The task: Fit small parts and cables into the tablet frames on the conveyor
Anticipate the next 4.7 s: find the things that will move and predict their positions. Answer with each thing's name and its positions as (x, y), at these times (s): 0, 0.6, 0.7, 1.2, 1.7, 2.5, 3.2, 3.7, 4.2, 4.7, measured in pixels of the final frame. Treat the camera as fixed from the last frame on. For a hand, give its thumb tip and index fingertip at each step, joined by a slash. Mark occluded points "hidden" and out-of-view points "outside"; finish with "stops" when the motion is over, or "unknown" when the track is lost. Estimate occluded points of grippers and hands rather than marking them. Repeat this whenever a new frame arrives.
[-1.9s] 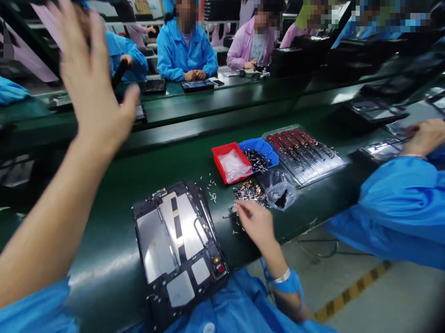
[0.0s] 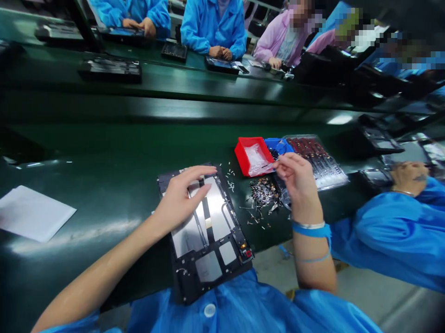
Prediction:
black tablet frame with silver panels: (207, 231) (207, 231) (207, 231) (207, 231) (207, 231) (207, 231) (208, 226) (187, 238) (201, 232) (211, 228)
thin black cable: (273, 166) (216, 190) (220, 192) (214, 186) (216, 185) (184, 209) (262, 242) (268, 243) (307, 214) (243, 204)
left hand: (212, 183)/(218, 173) (216, 193)/(224, 198) (217, 194)/(228, 195) (219, 195)/(221, 171) (219, 198)/(216, 169) (140, 244)/(148, 224) (190, 169)/(190, 174) (166, 191)/(166, 180) unknown
right hand: (277, 157)/(282, 161) (219, 188)/(215, 191) (227, 181)/(222, 185) (219, 193)/(210, 194) (254, 177)/(244, 172) (178, 212)/(176, 200) (250, 243)/(256, 236) (255, 240)/(267, 233) (302, 214)/(314, 209) (240, 204)/(243, 192)

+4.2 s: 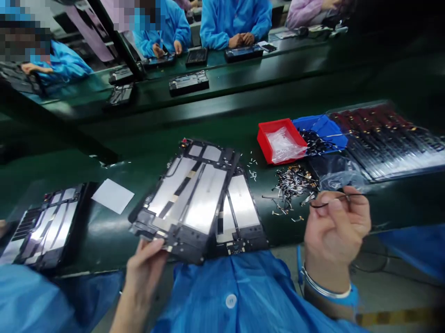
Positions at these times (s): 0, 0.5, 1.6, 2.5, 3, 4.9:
black tablet frame with silver panels: (216, 214) (227, 212) (227, 212) (227, 212) (227, 212) hidden
thin black cable: (334, 197) (251, 186) (200, 203) (202, 199) (202, 195) hidden
right hand: (327, 197)/(345, 191) (248, 187)/(251, 175) (197, 197)/(199, 196) (202, 195)/(204, 197) (202, 188)/(205, 190) (332, 136)/(327, 139)

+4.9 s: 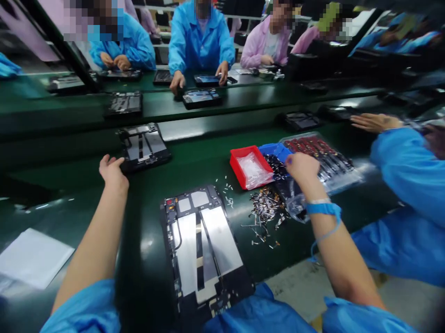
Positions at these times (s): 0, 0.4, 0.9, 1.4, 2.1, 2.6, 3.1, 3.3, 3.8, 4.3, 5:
thin black cable: hidden (254, 183) (206, 209) (210, 199) (210, 206) (205, 212) (180, 239) (181, 240) (180, 238) (181, 235) (182, 234)
right hand: (289, 162)/(286, 164) (252, 176)/(253, 178) (209, 206)/(206, 210) (250, 182)/(243, 176) (229, 196)/(223, 195) (205, 215)/(204, 220) (176, 237)/(178, 227) (176, 234)/(178, 227) (174, 230)/(181, 229) (175, 229)/(183, 228) (181, 226)/(182, 228)

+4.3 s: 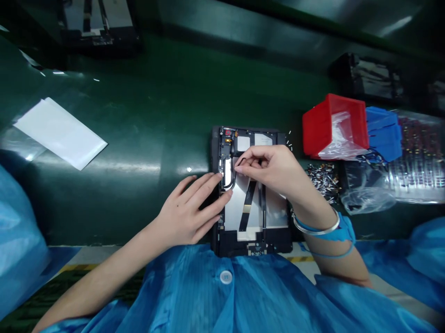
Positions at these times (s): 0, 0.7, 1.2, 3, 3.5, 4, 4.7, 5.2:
thin black cable: hidden hidden hidden hidden hidden (371, 159) (393, 155) (413, 169)
left hand: (215, 211)/(228, 193) (222, 217)/(232, 196) (228, 195)/(237, 173) (222, 76)/(222, 47) (268, 143)/(266, 136) (267, 144)/(267, 139) (264, 144)/(266, 139) (264, 144)/(266, 140)
right hand: (231, 167)/(237, 170) (234, 166)/(235, 169) (280, 169)/(276, 162) (360, 193)/(347, 191) (382, 154)/(371, 151) (382, 161)/(377, 156) (408, 155)/(409, 157) (416, 168)/(415, 167)

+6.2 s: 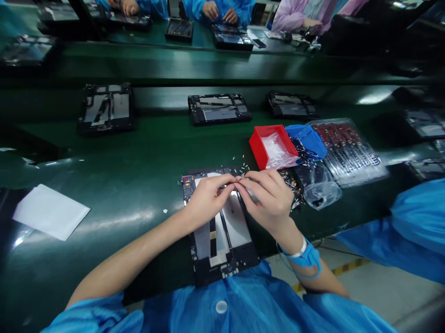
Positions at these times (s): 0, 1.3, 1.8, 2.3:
thin black cable: (236, 181) (236, 191) stops
left hand: (235, 185)/(243, 189) (237, 196)/(228, 209) (230, 203)/(229, 216) (231, 205)/(226, 218)
right hand: (239, 181)/(236, 183) (239, 189)/(236, 194) (242, 190)/(237, 191) (238, 193)/(235, 197)

